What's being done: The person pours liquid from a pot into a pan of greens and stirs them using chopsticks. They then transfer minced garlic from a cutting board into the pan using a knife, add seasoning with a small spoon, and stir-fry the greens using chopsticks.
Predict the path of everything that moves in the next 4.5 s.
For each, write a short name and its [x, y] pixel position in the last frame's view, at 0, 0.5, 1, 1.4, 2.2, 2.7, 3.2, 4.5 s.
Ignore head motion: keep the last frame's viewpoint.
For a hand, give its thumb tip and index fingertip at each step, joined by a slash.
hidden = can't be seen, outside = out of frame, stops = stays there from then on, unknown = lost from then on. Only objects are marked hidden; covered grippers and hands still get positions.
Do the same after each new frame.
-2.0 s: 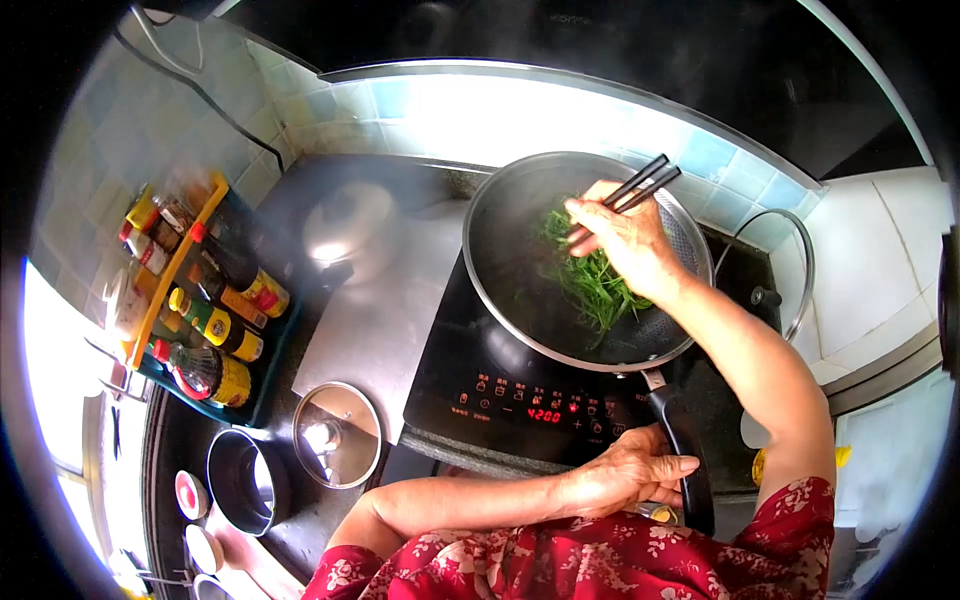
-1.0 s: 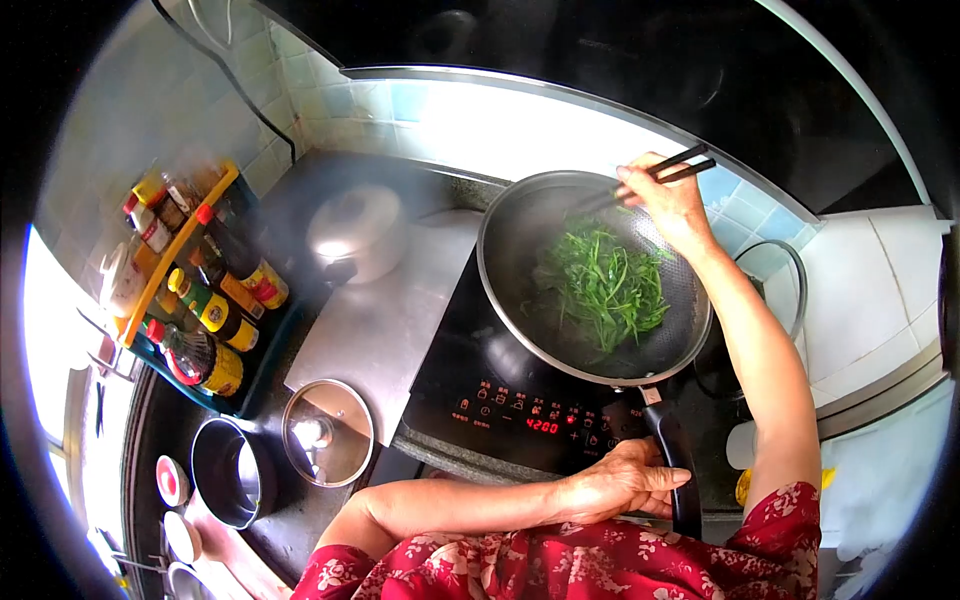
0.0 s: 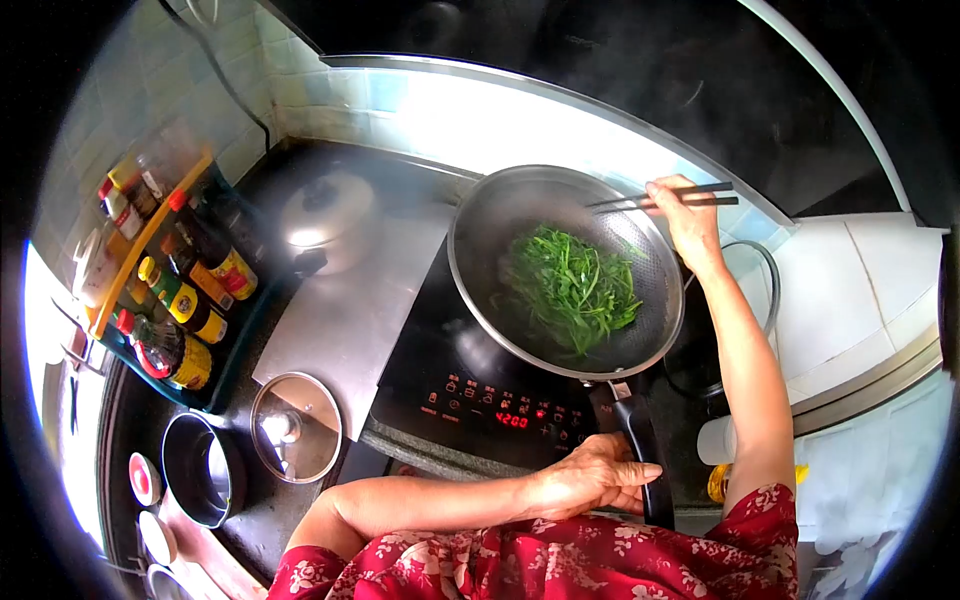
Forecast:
pair of black chopsticks: [660, 199] [685, 251] [673, 253] [641, 272] [648, 269] [658, 241] [666, 249] [674, 248]
leafy greens: [574, 285] [574, 285] [559, 291] [548, 293] [572, 285] [575, 279] [565, 291] [569, 286]
right hand: [651, 186]/[649, 192] [675, 238]/[674, 242] [676, 232]/[673, 240] [605, 264]/[598, 266] [630, 259]/[624, 262] [643, 229]/[638, 232] [653, 233]/[649, 237] [661, 232]/[657, 239]

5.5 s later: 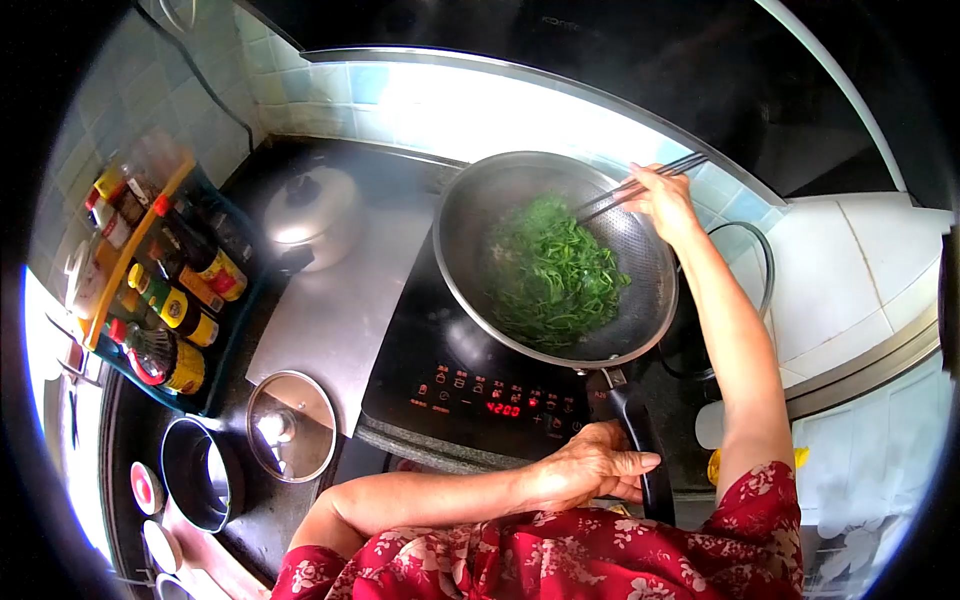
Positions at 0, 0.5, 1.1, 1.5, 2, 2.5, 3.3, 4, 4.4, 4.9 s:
pair of black chopsticks: [636, 189] [633, 208] [649, 232] [628, 229] [653, 225] [607, 204] [632, 227] [644, 255] [660, 271] [698, 238]
leafy greens: [555, 273] [548, 288] [541, 274] [538, 275] [540, 275] [531, 281] [537, 271] [544, 266] stops
right hand: [635, 164]/[633, 175] [607, 199]/[609, 214] [627, 222]/[622, 227] [595, 221]/[586, 227] [639, 208]/[636, 214] [576, 198]/[573, 204] [609, 217]/[605, 224] [611, 248]/[603, 260] [640, 258]/[629, 267] [699, 213]/[694, 224]

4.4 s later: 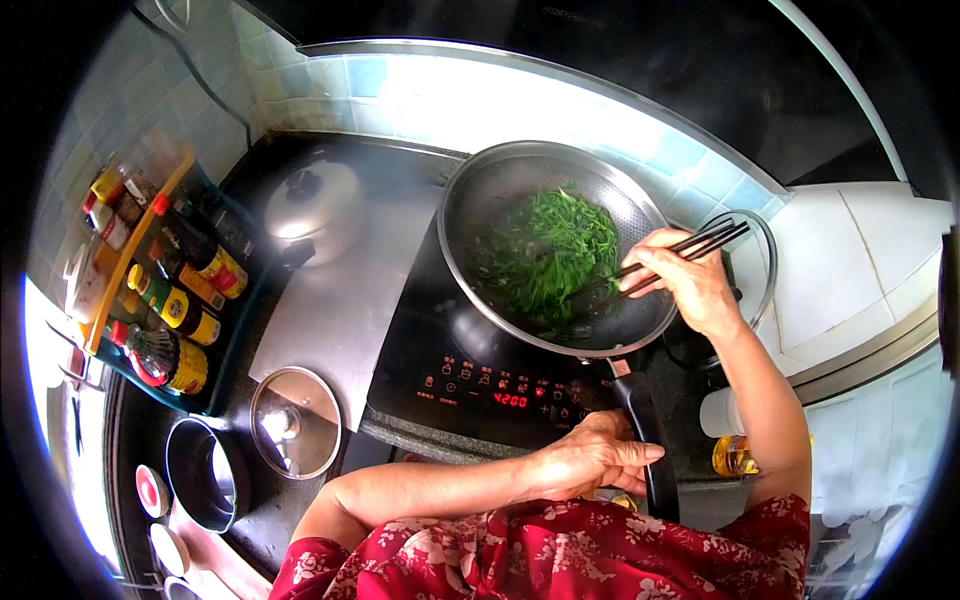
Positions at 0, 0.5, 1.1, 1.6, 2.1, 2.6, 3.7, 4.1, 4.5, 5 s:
pair of black chopsticks: [666, 259] [702, 227] [613, 220] [646, 180] [636, 234] [684, 226] [654, 244] [642, 202] [652, 221] [700, 240]
leafy greens: [549, 258] [555, 259] [535, 269] [558, 260] [553, 267] [557, 266] [555, 249] [556, 258] [562, 270] [568, 267]
right hand: [646, 246]/[635, 255] [703, 202]/[698, 212] [604, 202]/[596, 211] [641, 162]/[637, 167] [629, 212]/[621, 221] [685, 200]/[680, 213] [644, 222]/[638, 230] [639, 179]/[631, 186] [649, 199]/[640, 204] [692, 218]/[689, 229]

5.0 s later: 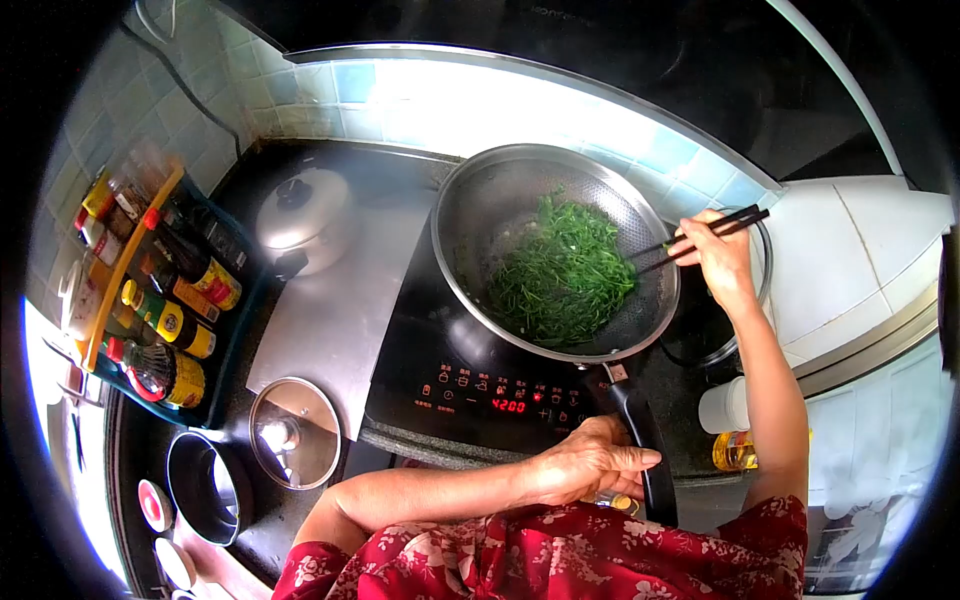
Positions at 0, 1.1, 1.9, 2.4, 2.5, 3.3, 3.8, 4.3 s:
pair of black chopsticks: [694, 240] [636, 206] [680, 236] [653, 238] [667, 256] [641, 257] [695, 241] [664, 233]
leafy greens: [562, 270] [546, 279] [557, 274] [543, 265] [549, 268] [552, 265] [554, 278] [555, 280]
right hand: [686, 219]/[683, 229] [618, 192]/[615, 201] [666, 218]/[657, 224] [642, 234]/[636, 240] [657, 237]/[652, 241] [625, 246]/[614, 250] [680, 216]/[670, 217] [655, 216]/[647, 218]

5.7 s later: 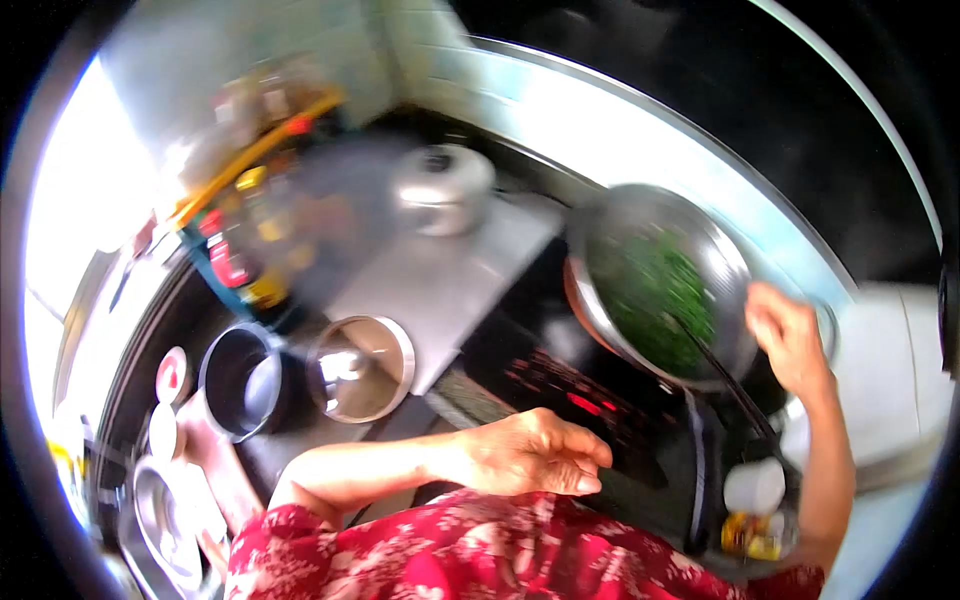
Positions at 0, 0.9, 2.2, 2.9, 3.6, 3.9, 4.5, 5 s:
white seasoning jar lid: [189, 159] [194, 151] [129, 256] [121, 260] [126, 259] [127, 257] [132, 256] [185, 216]
small white spoon: hidden hidden [175, 155] [177, 156] [182, 158] [181, 160] [184, 151] [205, 132]
left hand: [593, 491]/[607, 468] [187, 137]/[176, 141] [123, 279]/[120, 271] [104, 266]/[110, 257] [108, 265]/[115, 255] [109, 261]/[116, 253] [112, 259]/[121, 250] [155, 220]/[166, 210]
right hand: [755, 322]/[753, 302] [224, 147]/[228, 140] [181, 139]/[181, 142] [185, 130]/[184, 134] [191, 130]/[191, 130] [188, 135]/[187, 139] [196, 121]/[196, 123] [221, 100]/[220, 104]

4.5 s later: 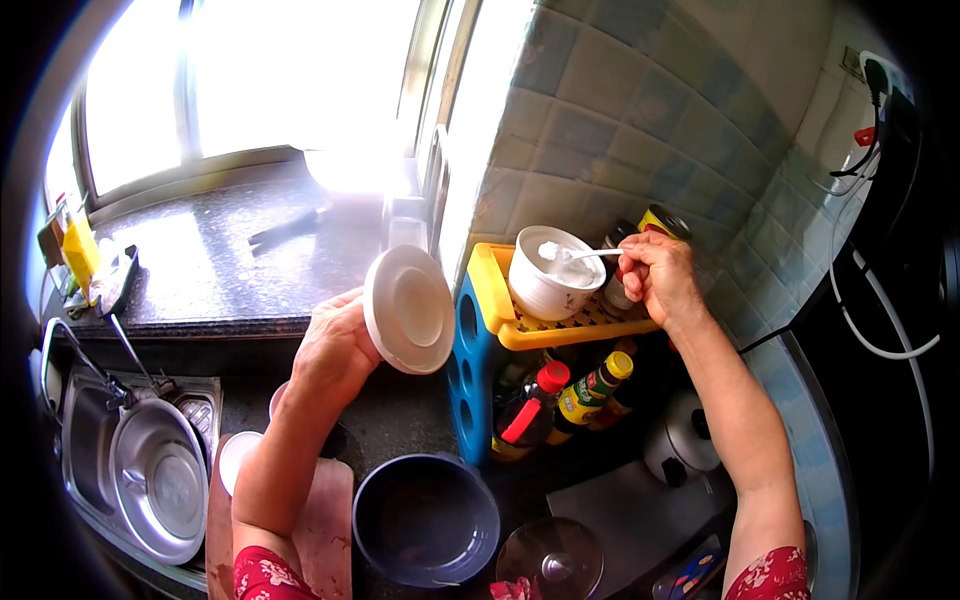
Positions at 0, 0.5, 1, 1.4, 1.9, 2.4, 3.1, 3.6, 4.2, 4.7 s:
white seasoning jar lid: [410, 309] [550, 355] [673, 460] [689, 496] [697, 502] [703, 508] [701, 505] [699, 503] [594, 339] [569, 237]
small white spoon: [581, 252] [669, 305] [831, 505] [825, 574] [820, 593] [822, 596] outside [820, 595] [711, 313] [598, 288]
left hand: [382, 292]/[403, 289] [528, 343]/[548, 340] [669, 433]/[682, 432] [691, 451]/[694, 460] [707, 456]/[705, 460] [711, 465]/[715, 467] unknown
right hand: [631, 243]/[626, 244] [723, 307]/[718, 307] [856, 517]/[853, 514] [837, 587]/[836, 587] unknown

